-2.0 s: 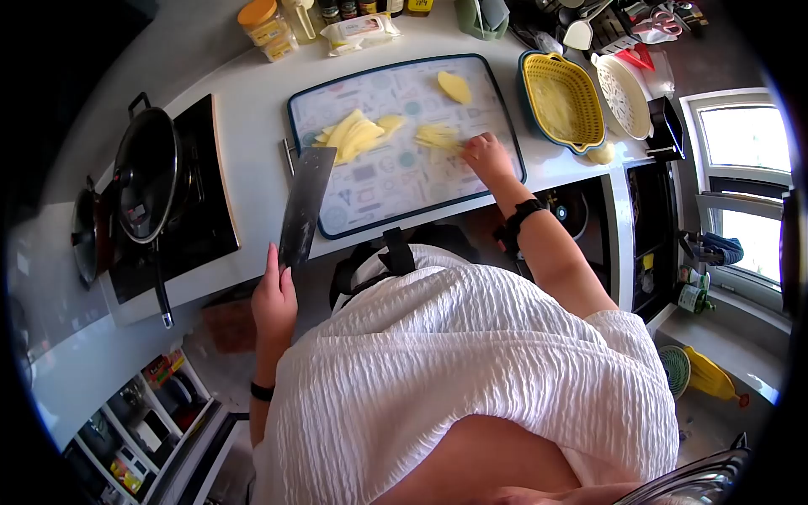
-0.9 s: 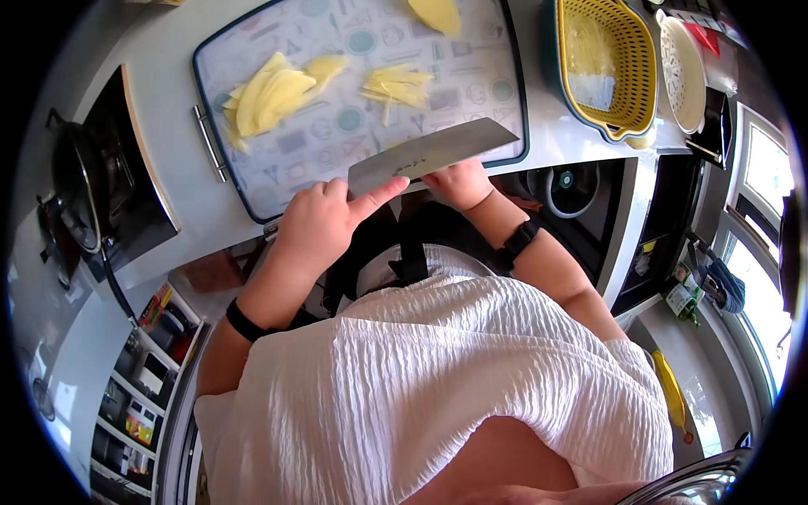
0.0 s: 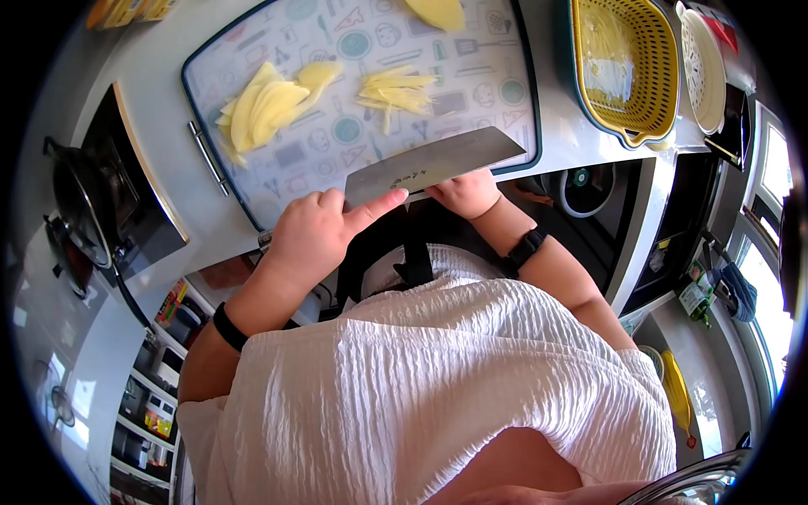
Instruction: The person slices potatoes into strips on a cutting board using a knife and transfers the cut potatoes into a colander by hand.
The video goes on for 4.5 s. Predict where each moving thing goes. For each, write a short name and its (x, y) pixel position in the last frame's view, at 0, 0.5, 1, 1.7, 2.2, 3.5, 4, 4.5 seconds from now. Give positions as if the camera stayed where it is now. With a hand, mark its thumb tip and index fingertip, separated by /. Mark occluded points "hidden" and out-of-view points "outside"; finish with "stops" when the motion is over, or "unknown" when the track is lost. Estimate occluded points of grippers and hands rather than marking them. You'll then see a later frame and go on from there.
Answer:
steel cleaver: (417, 167) (433, 162) (422, 169) (427, 167) (440, 160) (456, 164) (449, 163) (445, 149)
small potato slice: hidden hidden (408, 151) (411, 151) (414, 149) (425, 159) stops
left hand: (343, 214)/(401, 194) (357, 201)/(416, 184) (351, 214)/(400, 191) (350, 214)/(410, 191) (363, 197)/(423, 175) (356, 191)/(421, 159) (360, 187)/(423, 158) (351, 186)/(405, 155)
right hand: (425, 182)/(421, 166) (430, 183)/(425, 166) (433, 180)/(431, 167) (432, 180)/(429, 166) (431, 173)/(428, 162) (524, 224)/(521, 216) (448, 210)/(447, 194) (436, 191)/(439, 172)

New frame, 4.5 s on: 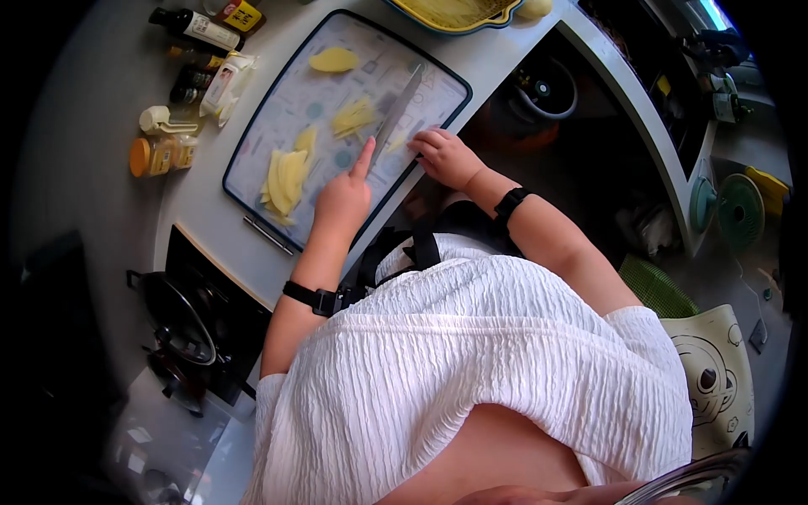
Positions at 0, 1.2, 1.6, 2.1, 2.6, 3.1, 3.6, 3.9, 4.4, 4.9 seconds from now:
steel cleaver: (393, 122) (404, 121) (405, 121) (408, 121) (409, 119) (407, 119) (409, 121) (385, 125) (324, 222) (345, 219)
left hand: (358, 186)/(370, 140) (363, 178)/(379, 132) (362, 179)/(381, 132) (367, 182)/(383, 136) (368, 177)/(382, 130) (368, 177)/(381, 127) (372, 177)/(383, 129) (351, 180)/(343, 135) (312, 278)/(304, 259) (337, 286)/(331, 265)
right hand: (422, 160)/(411, 145) (417, 166)/(404, 144) (418, 165)/(405, 144) (419, 165)/(406, 143) (420, 165)/(407, 143) (417, 164)/(409, 139) (418, 165)/(413, 141) (431, 161)/(424, 147) (398, 150)/(389, 147) (376, 127)/(366, 122)

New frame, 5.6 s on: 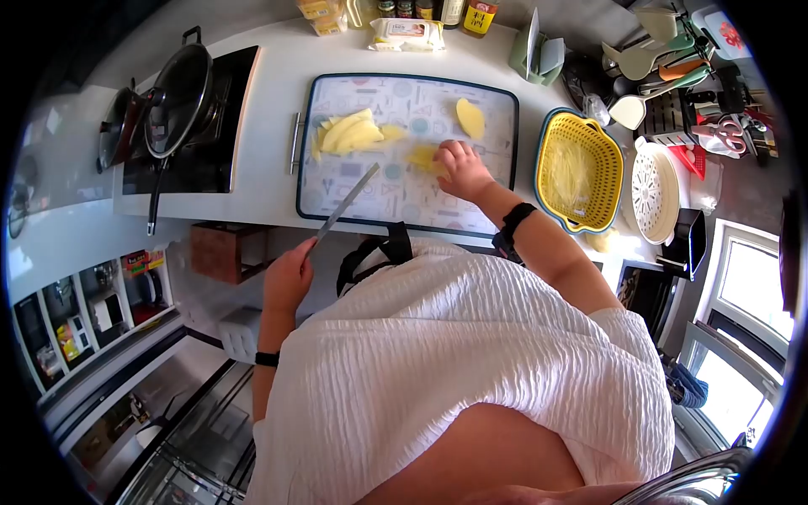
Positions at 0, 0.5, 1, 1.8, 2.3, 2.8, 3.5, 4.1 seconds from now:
steel cleaver: (343, 206) (341, 206) (349, 192) (345, 201) (321, 210) (321, 202) (402, 161) (441, 164)
bunch of potato strips: (425, 159) (417, 158) (563, 148) (551, 147) hidden hidden hidden hidden
oval potato piece: (470, 119) (470, 119) (470, 119) (470, 119) (466, 116) (430, 181) stops
left hand: (308, 260)/(313, 239) (314, 257)/(317, 238) (313, 241)/(318, 224) (310, 247)/(315, 230) (290, 266)/(294, 248) (290, 253)/(292, 236) (357, 192)/(370, 174) (380, 177)/(397, 167)
right hand: (443, 175)/(436, 157) (429, 168)/(425, 158) (550, 154)/(551, 152) (542, 145)/(549, 127) (462, 124)/(480, 109) (436, 197)/(434, 171) (432, 198)/(436, 173) (431, 198)/(432, 185)

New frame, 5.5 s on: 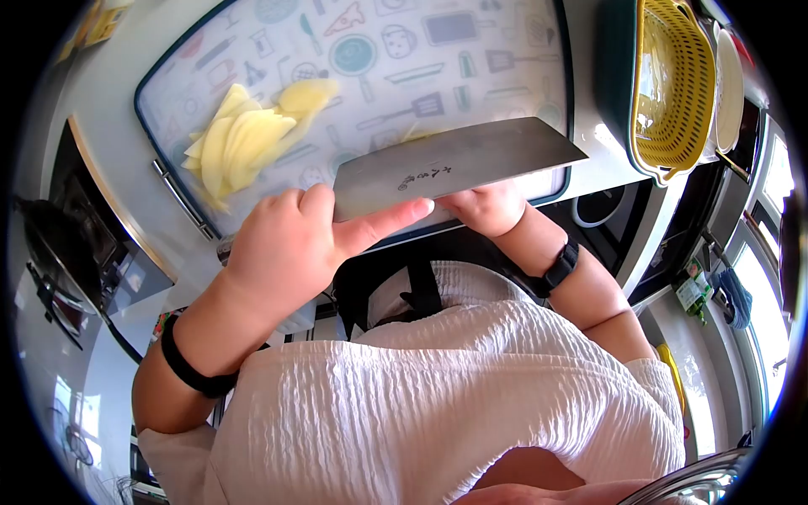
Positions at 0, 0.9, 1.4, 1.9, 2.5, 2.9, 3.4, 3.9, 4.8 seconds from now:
steel cleaver: (436, 169) (431, 188) (439, 170) (432, 186) (416, 198) (438, 178) (418, 197) (448, 152) (446, 143)
oval potato piece: (423, 134) (426, 143) (425, 139) (421, 145) (416, 151) (421, 148) (414, 154) (422, 148) (413, 156)
left hand: (333, 215)/(422, 200) (325, 240)/(405, 226) (334, 215)/(421, 200) (323, 234)/(408, 215) (305, 254)/(379, 234) (326, 231)/(387, 210) (305, 254)/(374, 233) (316, 208)/(395, 174) (325, 196)/(393, 162)
right hand: (434, 192)/(422, 173) (436, 182)/(429, 161) (437, 192)/(428, 176) (436, 183)/(431, 163) (422, 176)/(413, 156) (447, 186)/(437, 167) (433, 179)/(424, 161) (435, 186)/(431, 173) (422, 178)/(423, 166)

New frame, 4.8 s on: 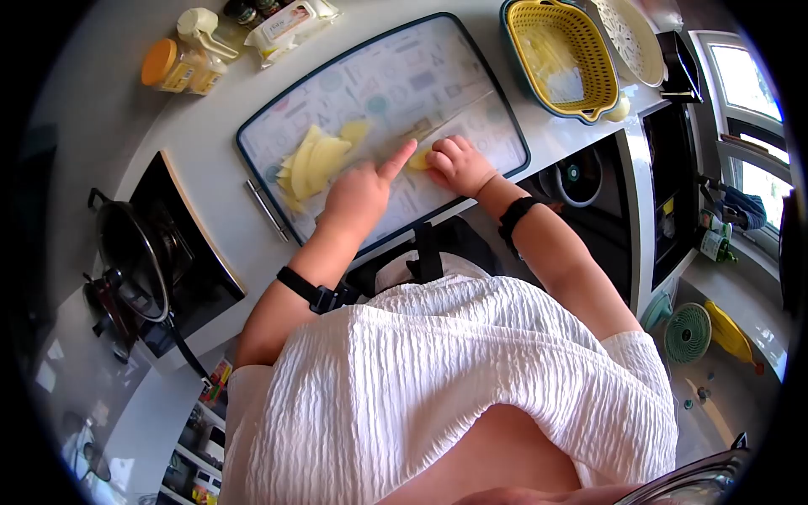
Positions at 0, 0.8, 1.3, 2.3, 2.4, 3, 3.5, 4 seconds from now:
steel cleaver: (433, 131) (427, 165) (428, 164) (436, 158) (438, 157) (424, 170) (439, 158) (427, 168)
oval potato piece: (422, 154) (426, 146) (426, 144) (428, 139) (430, 138) (424, 148) (431, 141) (427, 147)
left hand: (375, 180)/(408, 142) (364, 216)/(408, 187) (364, 209)/(407, 185) (371, 195)/(419, 174) (373, 193)/(422, 173) (359, 215)/(403, 191) (372, 194)/(419, 175) (360, 212)/(406, 188)

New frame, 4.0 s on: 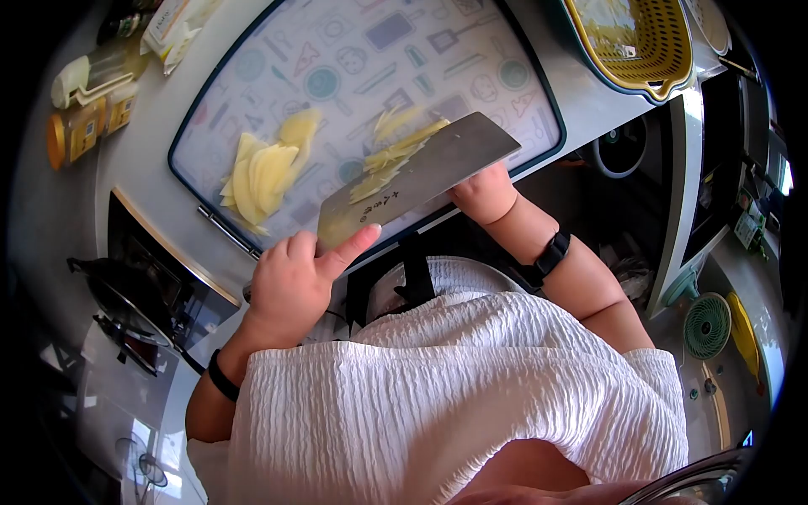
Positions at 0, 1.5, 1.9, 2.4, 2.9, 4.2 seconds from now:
steel cleaver: (405, 179) (419, 170) (405, 184) (414, 167) (422, 184) (385, 205)
oval potato piece: (399, 153) (405, 148) (398, 161) (401, 150) (387, 176) (392, 153)
left hand: (318, 257)/(372, 226) (325, 229)/(383, 203) (320, 257)/(370, 231) (328, 229)/(385, 206) (324, 226)/(384, 201) (360, 244)/(385, 215)
right hand: (434, 169)/(426, 149) (440, 175)/(431, 161) (438, 168)/(430, 148) (437, 173)/(430, 162) (528, 202)/(532, 195) (408, 115)/(400, 108)

